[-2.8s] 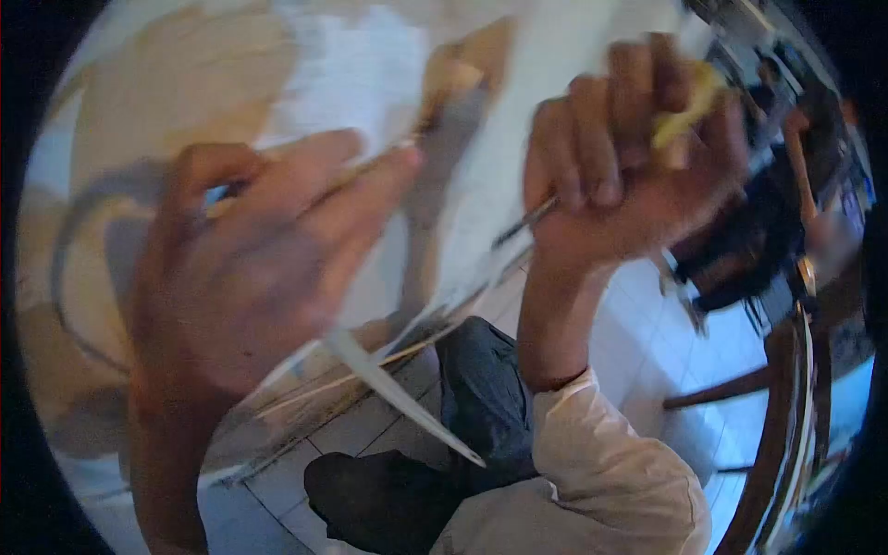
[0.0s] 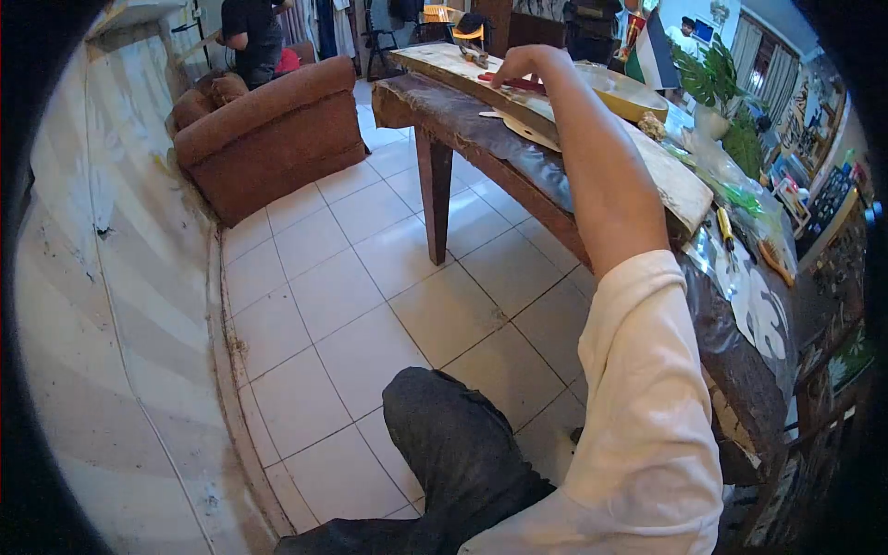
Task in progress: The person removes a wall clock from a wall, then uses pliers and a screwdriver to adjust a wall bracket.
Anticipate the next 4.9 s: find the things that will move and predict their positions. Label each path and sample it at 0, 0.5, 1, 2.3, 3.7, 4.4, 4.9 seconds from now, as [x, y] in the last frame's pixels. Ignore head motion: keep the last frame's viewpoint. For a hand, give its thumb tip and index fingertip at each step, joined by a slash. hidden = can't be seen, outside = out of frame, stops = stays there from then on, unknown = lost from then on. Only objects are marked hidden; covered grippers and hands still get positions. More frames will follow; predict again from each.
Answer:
red-handled pliers: [508, 82] [432, 100] [305, 152] [384, 265] [176, 533] [180, 536] [133, 529]

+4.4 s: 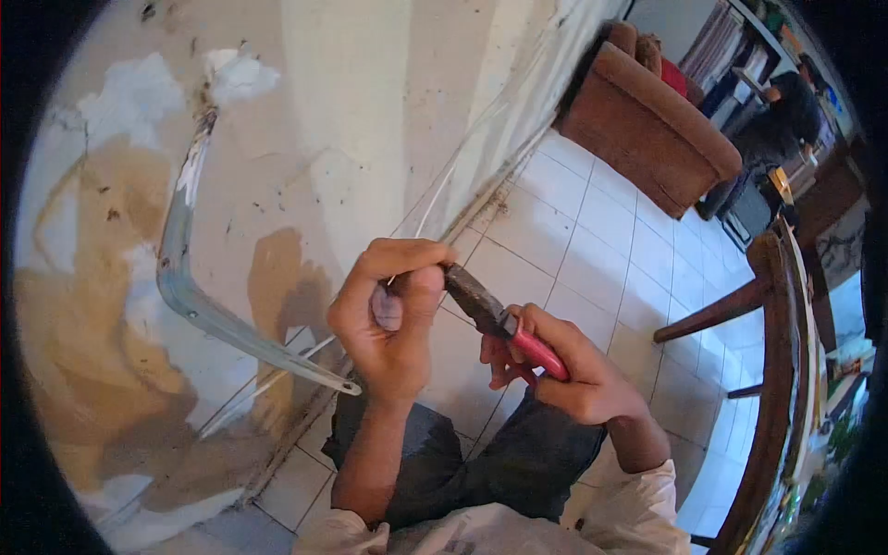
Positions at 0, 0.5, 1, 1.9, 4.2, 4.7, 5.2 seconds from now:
red-handled pliers: [511, 327] [466, 246] [329, 137] [321, 139] hidden hidden hidden
small metal screw: [443, 265] [378, 175] [238, 110] [236, 106] hidden hidden hidden
left hand: [435, 269]/[433, 251] [318, 327]/[296, 319] [210, 308]/[204, 269] [184, 255]/[190, 202] unknown
right hand: [549, 390]/[510, 357] [504, 317]/[452, 252] [408, 225]/[333, 123] [385, 245]/[327, 130] unknown

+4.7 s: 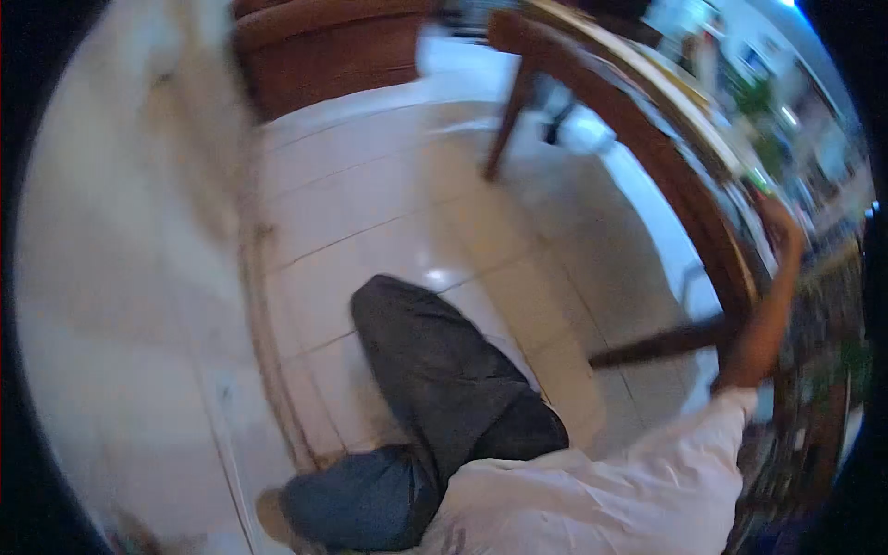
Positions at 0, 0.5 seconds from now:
left hand: [146, 516]/[126, 492] outside/[150, 554]
right hand: [738, 180]/[739, 168] [317, 291]/[223, 200]

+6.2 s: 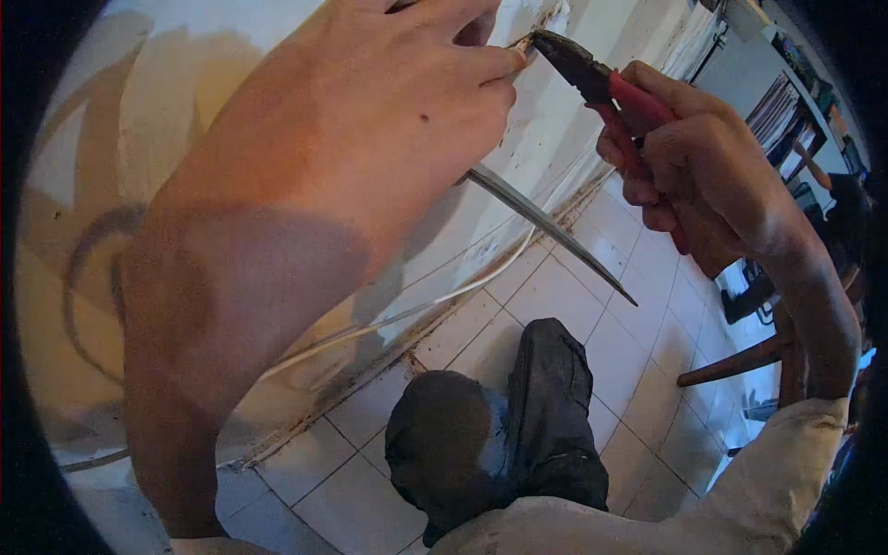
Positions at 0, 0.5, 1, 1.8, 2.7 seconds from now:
red-handled pliers: [612, 97] [623, 79] [633, 92] [630, 82] [648, 94]
small metal screw: [531, 37] [558, 20] [569, 25] [558, 21] [559, 21]
right hand: [655, 168]/[608, 116] [662, 153]/[615, 102] [670, 155]/[635, 103] [674, 148]/[632, 100] [688, 155]/[650, 112]

